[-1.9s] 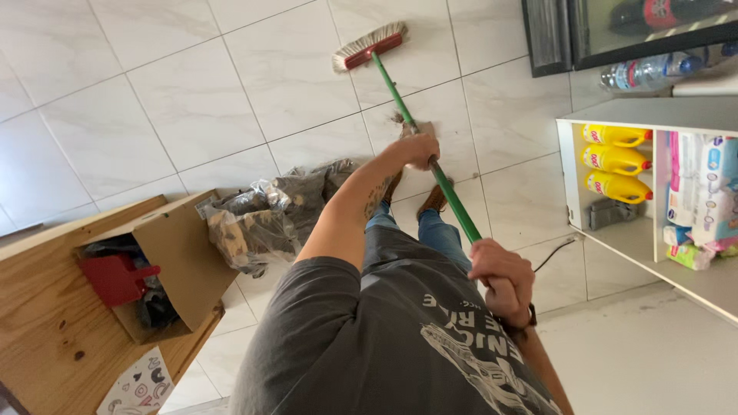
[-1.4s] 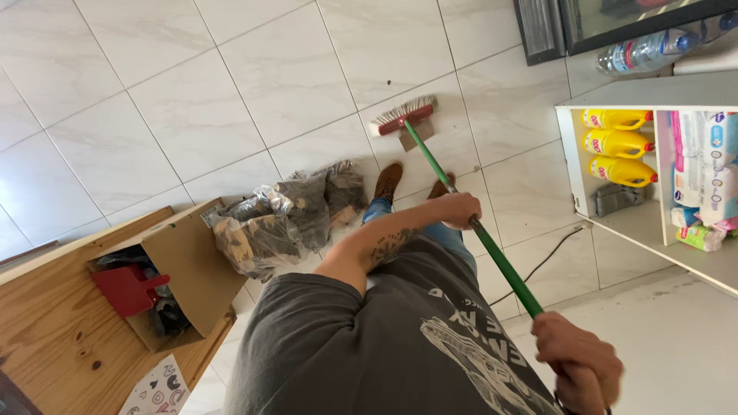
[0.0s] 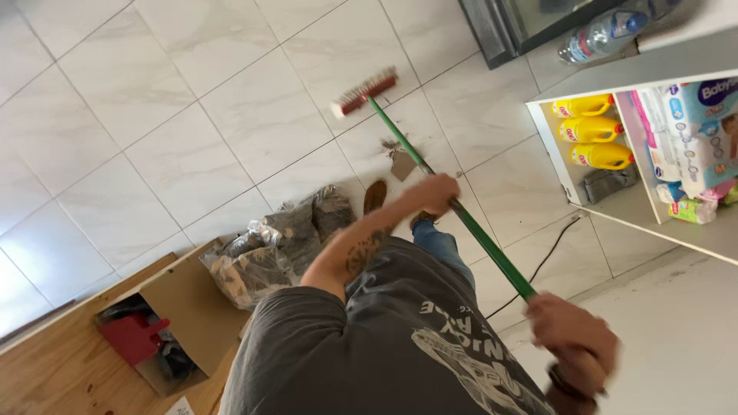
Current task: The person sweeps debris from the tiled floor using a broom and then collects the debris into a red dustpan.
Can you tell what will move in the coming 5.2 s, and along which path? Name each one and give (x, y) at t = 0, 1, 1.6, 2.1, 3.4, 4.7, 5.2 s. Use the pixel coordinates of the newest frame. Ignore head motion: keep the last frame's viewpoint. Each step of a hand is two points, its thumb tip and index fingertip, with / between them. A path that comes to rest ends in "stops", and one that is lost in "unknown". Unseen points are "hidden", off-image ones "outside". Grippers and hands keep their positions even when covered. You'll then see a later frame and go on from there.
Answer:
broom with green handle and red head: (427, 171) (512, 180) (419, 45) (451, 137) (495, 204) (394, 194) (473, 224)
small pile of dirt and debris: (391, 146) (391, 146) (391, 146) (391, 146) (452, 152) (401, 152) (401, 152)
left hand: (447, 203)/(444, 207) (501, 220)/(501, 217) (415, 94)/(421, 82) (452, 187)/(451, 183) (481, 240)/(491, 247) (417, 225)/(427, 223) (477, 239)/(491, 241)
right hand: (566, 342)/(537, 348) (687, 359)/(647, 374) (463, 149)/(451, 158) (517, 271)/(502, 283) (635, 382)/(592, 378) (501, 324)/(476, 327) (620, 357)/(587, 365)

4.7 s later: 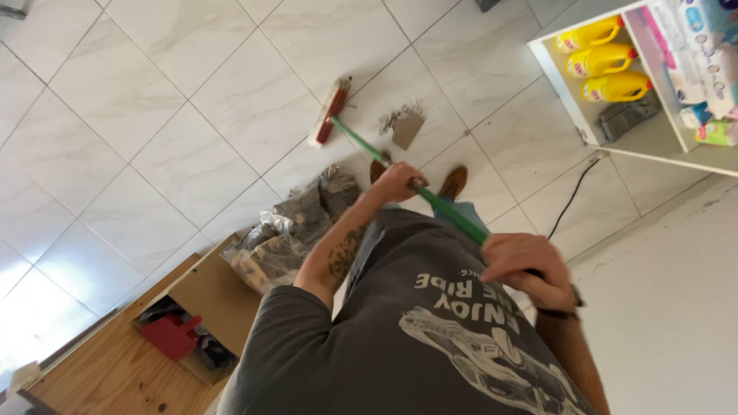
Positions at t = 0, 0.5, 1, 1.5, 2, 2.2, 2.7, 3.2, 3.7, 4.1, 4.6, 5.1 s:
broom with green handle and red head: (386, 160) (475, 179) (470, 193) (508, 191) (481, 173) (513, 189) (539, 175) (489, 167) (532, 198) (485, 181) (540, 194) (527, 180)
rectangular cardboard scrap: (407, 129) (407, 129) (407, 129) (497, 147) (474, 113) stops
small square cardboard scrap: hidden hidden hidden (458, 135) (481, 137) stops
small pile of dirt and debris: (395, 116) (395, 116) (395, 116) (442, 131) (440, 127) (452, 128) (472, 137) (472, 137) (472, 137) (472, 137) (490, 146) (473, 142)
left hand: (419, 190)/(430, 185) (484, 195)/(499, 194) (469, 198)/(487, 197) (522, 187)/(543, 190) (487, 187)/(501, 189) (519, 198)/(524, 208) (540, 202)/(541, 203) (479, 194)/(475, 192) (525, 220)/(517, 225) (484, 204)/(478, 206) (518, 213)/(512, 217) (512, 207)/(510, 204)
right hand: (504, 276)/(479, 283) (637, 293)/(603, 306) (642, 294)/(619, 306) (724, 314)/(690, 325) (627, 299)/(601, 305) (681, 316)/(659, 322) (715, 342)/(690, 341) (622, 289)/(597, 294) outside/(705, 388) (613, 303)/(597, 311) outside/(715, 392) (659, 319)/(629, 326)

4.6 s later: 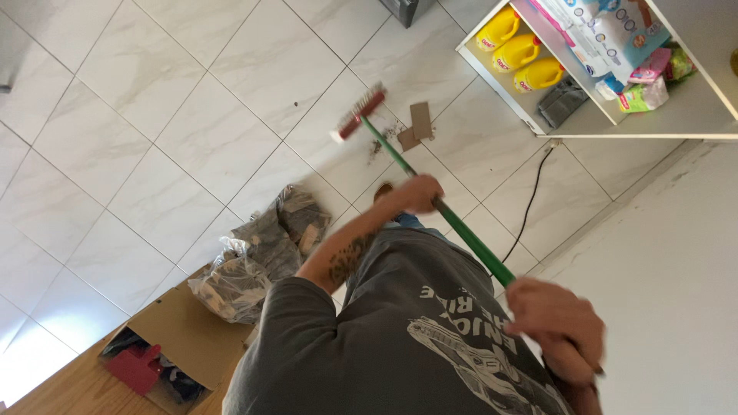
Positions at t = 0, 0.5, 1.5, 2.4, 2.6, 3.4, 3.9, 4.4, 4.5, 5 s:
broom with green handle and red head: (412, 173) (424, 166) (431, 171) (358, 196) (367, 194) (384, 181) (350, 179) (405, 205) (405, 207) (431, 210)
rectangular cardboard scrap: (421, 120) (421, 120) (444, 166) (443, 175) stops
small pile of dirt and debris: (382, 138) (384, 141) (382, 139) (355, 155) (355, 155) (356, 154) (369, 148) (374, 150) (379, 145) (379, 145)
left hand: (437, 203)/(431, 207) (443, 200)/(442, 198) (459, 209)/(449, 208) (408, 207)/(408, 207) (426, 199)/(416, 207) (434, 205)/(432, 205) (390, 205)/(391, 201) (434, 233)/(430, 232) (433, 234)/(427, 238) (444, 223)/(432, 234)
right hand: (534, 326)/(505, 328) (514, 276)/(485, 287) (534, 286)/(515, 297) (451, 283)/(449, 302) (476, 303)/(466, 316) (480, 287)/(458, 297) (437, 277)/(420, 293) (535, 362)/(515, 364) (543, 385)/(517, 389) (605, 359)/(584, 374)

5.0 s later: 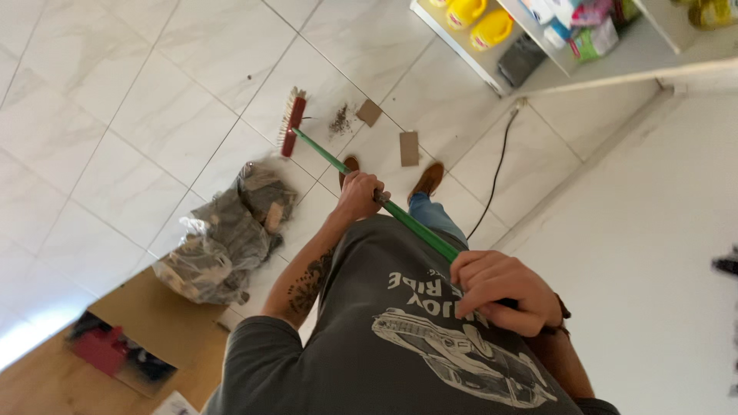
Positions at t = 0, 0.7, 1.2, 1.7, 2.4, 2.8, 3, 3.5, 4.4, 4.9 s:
broom with green handle and red head: (346, 172) (310, 182) (177, 233) (149, 276) (138, 332) (139, 320) (133, 323) (127, 328) (121, 338) (98, 361)
red dustpan: (100, 350) (100, 350) (100, 350) (100, 350) (100, 350) (100, 350) (100, 350) (100, 350) (101, 354) (75, 358)
left hand: (386, 191)/(372, 202) (349, 154)/(332, 143) (269, 200)/(273, 193) (221, 266)/(223, 259) (182, 344)/(184, 334) (166, 339)/(170, 329) (160, 333)/(165, 324) (140, 323)/(147, 317) (125, 317)/(135, 312) (133, 337)/(139, 325)
right hand: (478, 303)/(458, 320) (362, 252)/(359, 256) (202, 185)/(207, 179) (135, 279)/(156, 261) (132, 344)/(143, 334) (142, 333)/(150, 326) (135, 335)/(144, 330) (123, 330)/(135, 329) (119, 347)/(131, 346) (91, 379)/(123, 362)

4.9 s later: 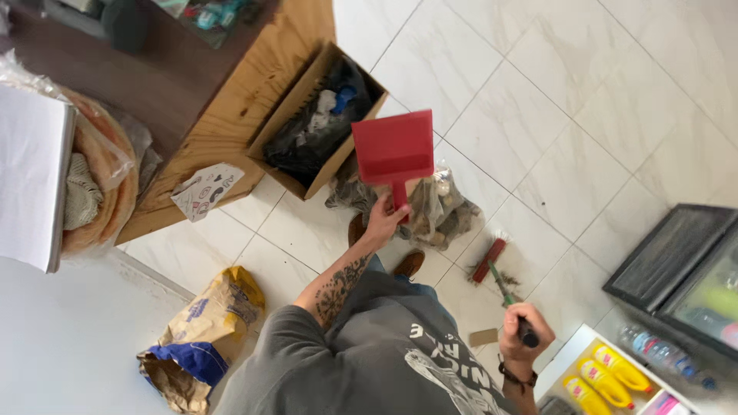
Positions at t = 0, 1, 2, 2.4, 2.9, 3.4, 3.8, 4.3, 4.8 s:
broom with green handle and red head: (505, 293) outside outside outside outside outside outside outside outside
red dustpan: (393, 149) (500, 277) (500, 327) (516, 348) (515, 333) (531, 331) (530, 339) (526, 333) (521, 324)
left hand: (409, 205)/(402, 191) (464, 300)/(458, 290) (473, 342)/(472, 323) (490, 360)/(489, 350) (494, 347)/(491, 344) (513, 350)/(509, 336) (516, 366)/(511, 353) (509, 356)/(506, 343) (506, 351)/(500, 334)
right hand: (513, 314)/(508, 322) outside outside outside outside outside outside outside outside

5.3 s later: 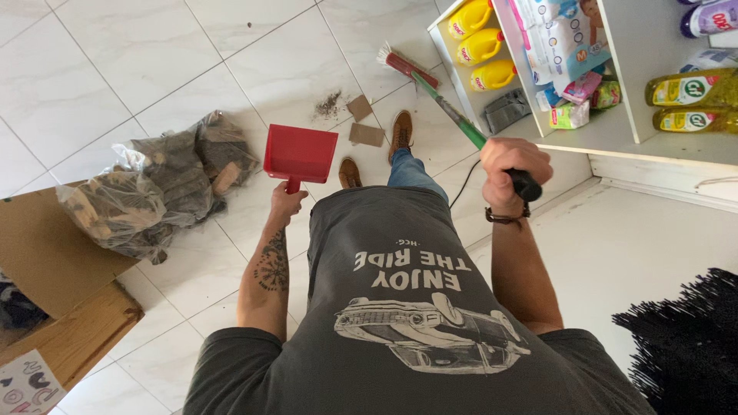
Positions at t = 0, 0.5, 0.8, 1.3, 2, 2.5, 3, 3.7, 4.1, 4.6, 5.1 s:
broom with green handle and red head: (450, 111) (446, 124) (437, 128) (423, 137) (423, 131) (432, 103) (480, 65) (448, 78) (445, 85) (464, 67) (472, 61)
red dustpan: (300, 154) (284, 160) (293, 146) (290, 179) (298, 168) (307, 169) (320, 158) (332, 142) (318, 147) (315, 145) (326, 129)
left hand: (307, 191)/(298, 185) (295, 192)/(281, 183) (304, 185)/(292, 178) (300, 213)/(290, 206) (310, 204)/(300, 197) (319, 203)/(308, 197) (332, 192)/(319, 187) (350, 180)/(335, 177) (336, 184)/(321, 179) (329, 184)/(314, 178) (345, 165)/(333, 164)
right hand: (495, 175)/(492, 176) (465, 179)/(470, 186) (464, 189)/(469, 191) (474, 194)/(474, 193) (478, 181)/(479, 184) (515, 141)/(495, 125) (549, 61)/(560, 35) (443, 80)/(440, 71) (433, 86)/(433, 78) (444, 69)/(450, 60) (433, 116)/(440, 113)

